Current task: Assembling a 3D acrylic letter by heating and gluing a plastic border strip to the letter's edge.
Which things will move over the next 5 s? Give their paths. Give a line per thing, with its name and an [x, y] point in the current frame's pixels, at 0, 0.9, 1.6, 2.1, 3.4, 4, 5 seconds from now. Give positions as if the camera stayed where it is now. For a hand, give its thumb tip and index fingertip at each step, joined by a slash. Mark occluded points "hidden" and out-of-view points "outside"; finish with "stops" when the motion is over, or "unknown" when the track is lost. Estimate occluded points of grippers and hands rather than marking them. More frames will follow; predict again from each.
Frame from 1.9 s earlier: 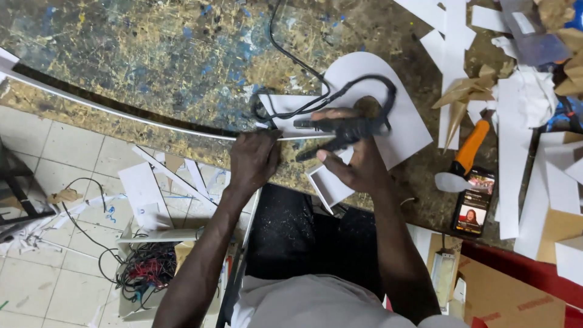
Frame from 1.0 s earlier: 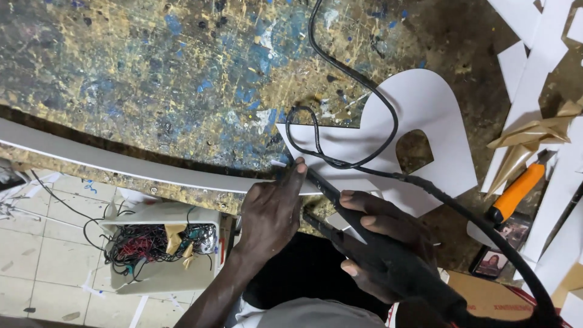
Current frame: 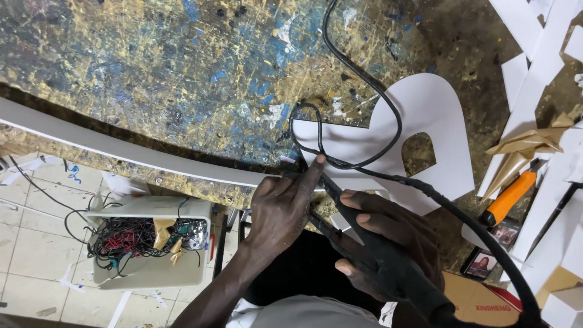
black hair straightener: [381, 253] [374, 245] [364, 243] [364, 247] [365, 243] [375, 243] [368, 239]
long white plastic border strip: [155, 162] [117, 153] [135, 159] [129, 158] [131, 154] [126, 164] [125, 167]
left hand: [288, 190]/[319, 159] [304, 177]/[316, 152] [308, 177]/[308, 167] [305, 181]/[313, 169] [304, 174]/[315, 154] [305, 183]/[313, 172] [310, 186]/[313, 178]
right hand: [339, 269]/[361, 216] [330, 282]/[354, 246] [336, 278]/[352, 227] [334, 281]/[349, 221] [338, 276]/[368, 209] [347, 274]/[379, 207] [341, 264]/[376, 209]

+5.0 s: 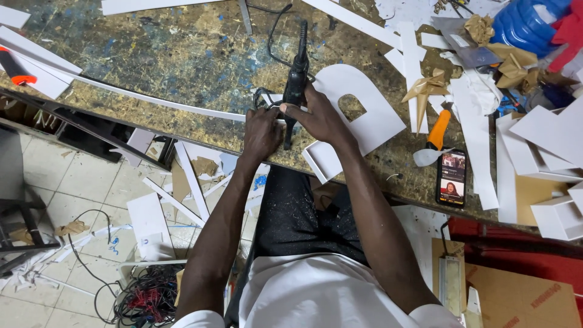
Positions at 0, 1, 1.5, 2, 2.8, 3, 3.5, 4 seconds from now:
right hand: [284, 106]/[293, 72] [284, 111]/[293, 74] [282, 112]/[292, 76] [282, 119]/[287, 85] [283, 118]/[290, 85] [282, 117]/[290, 84] [284, 117]/[287, 84] [283, 114]/[290, 79]

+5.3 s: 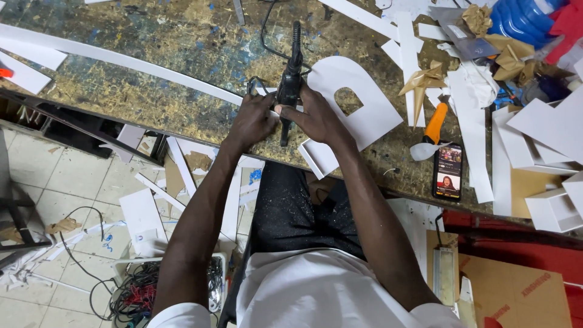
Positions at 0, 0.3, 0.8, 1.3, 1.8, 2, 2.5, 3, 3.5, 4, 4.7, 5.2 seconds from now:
black hair straightener: [290, 87] [289, 85] [314, 55] [322, 64] [317, 59] stops
long white plastic border strip: [164, 74] [163, 73] [145, 76] [151, 56] [182, 62] [188, 86] [214, 92] [216, 99] [217, 103] [211, 101] [212, 108] [222, 112]
white acrylic letter R: [349, 120] [349, 120] [349, 120] [349, 120] [343, 103] [346, 97] [355, 97] stops
small translucent glue bottle: [423, 151] [423, 151] [423, 151] [423, 151] [423, 151] [423, 151] [423, 151] [423, 151] [423, 151] [427, 149] [350, 113] [330, 129]
left hand: [279, 118]/[278, 106] [280, 118]/[279, 106] [258, 124]/[270, 102] [258, 113]/[272, 94] [264, 118]/[272, 107] [277, 137]/[288, 127] [303, 137]/[304, 126] [302, 140]/[298, 136] [304, 141]/[295, 140] [303, 143]/[297, 139] [299, 149]/[296, 146] [297, 151]/[297, 149]
right hand: [279, 107]/[285, 71] [278, 108]/[284, 71] [298, 72]/[298, 58] [327, 75]/[310, 48] [312, 151]/[307, 117] [342, 141]/[326, 119] [331, 147]/[331, 126] [333, 145]/[340, 132] [419, 154]/[436, 153] [420, 139]/[439, 134] [341, 105]/[344, 102] [324, 116]/[329, 110]

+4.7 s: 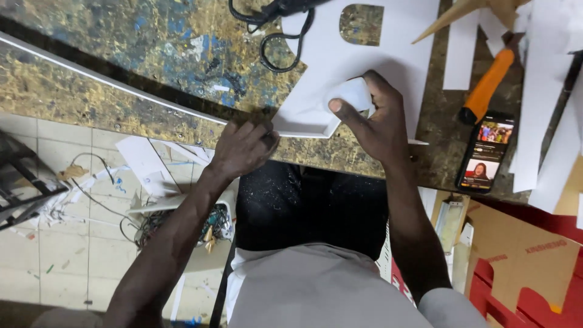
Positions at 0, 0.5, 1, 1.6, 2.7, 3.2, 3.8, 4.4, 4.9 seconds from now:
long white plastic border strip: [146, 97] [163, 100] [166, 101] [170, 101] [141, 87] [129, 89] [128, 100] [127, 105] [142, 106]
small translucent glue bottle: [351, 95] [323, 114] [315, 109] [335, 109] [367, 127] [340, 122] stops
left hand: [280, 139]/[276, 134] [277, 145]/[277, 143] [277, 144]/[275, 144] [278, 147]/[276, 143] [276, 140]/[273, 131] [280, 131]/[275, 127] [258, 134]/[257, 126] [264, 131]/[256, 133] [263, 129]/[256, 137]
right hand: [333, 101]/[341, 87] [310, 108]/[319, 92] [298, 100]/[310, 90] [317, 106]/[327, 92] [340, 129]/[353, 118] [324, 130]/[328, 124] [325, 131]/[326, 124] [324, 135]/[324, 119] [315, 135]/[314, 91]

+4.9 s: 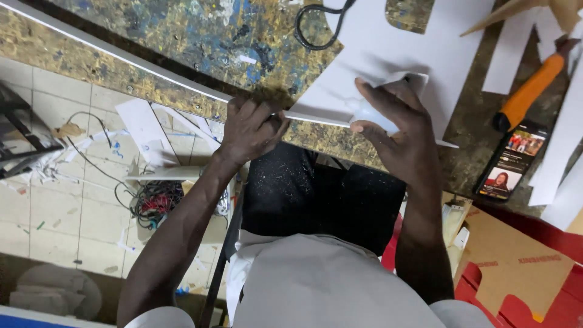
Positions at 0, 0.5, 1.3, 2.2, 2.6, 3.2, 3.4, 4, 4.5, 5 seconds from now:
long white plastic border strip: [164, 73] [172, 84] [176, 83] [180, 83] [172, 78] [183, 83] [184, 85] [155, 74] [168, 80] [163, 82]
small translucent glue bottle: [373, 117] [342, 95] [338, 78] [352, 78] [351, 86] [482, 119] [496, 120] [484, 141] [466, 127] [503, 135]
left hand: [289, 113]/[280, 121] [279, 124]/[275, 135] [280, 125]/[275, 132] [278, 124]/[272, 133] [281, 122]/[275, 128] [286, 117]/[276, 117] [295, 116]/[281, 115] [294, 112]/[283, 111] [293, 115]/[283, 110] [302, 116]/[296, 114]
right hand: [349, 127]/[358, 78] [321, 105]/[329, 93] [311, 84]/[324, 75] [323, 84]/[334, 72] [324, 92]/[339, 86] [465, 120]/[483, 105] [485, 119]/[508, 105] [457, 140]/[469, 135] [467, 155]/[464, 119] [486, 131]/[521, 129]

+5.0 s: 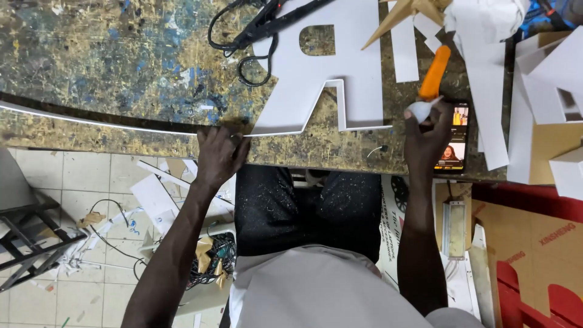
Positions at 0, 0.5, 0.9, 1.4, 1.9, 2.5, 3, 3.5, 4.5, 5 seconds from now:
black hair straightener: [269, 23] [269, 23] [269, 23] [269, 23] [269, 23] [269, 23] [269, 23] [269, 23] [269, 23] outside
long white plastic border strip: [137, 129] [134, 130] [134, 131] [134, 132] [147, 137] [148, 136] [149, 133] [155, 135] [147, 129] [142, 135]
white acrylic letter R: [319, 68] [319, 68] [319, 68] [314, 64] [323, 50] [307, 46] stops
left hand: [254, 137]/[245, 134] [249, 138]/[245, 137] [253, 138]/[244, 138] [254, 140]/[246, 139] [270, 137]/[266, 131] [253, 141]/[264, 132] [265, 133]/[262, 130] [273, 129]/[260, 135] [270, 135]/[264, 138] [269, 136]/[262, 141]
right hand: [406, 112]/[429, 102] [417, 130]/[446, 119] [362, 132]/[367, 122] [354, 122]/[356, 118] [374, 102]/[379, 93] [277, 151]/[296, 121] [266, 165]/[268, 159] [301, 149]/[301, 146] [263, 59]/[264, 51] [276, 5]/outside

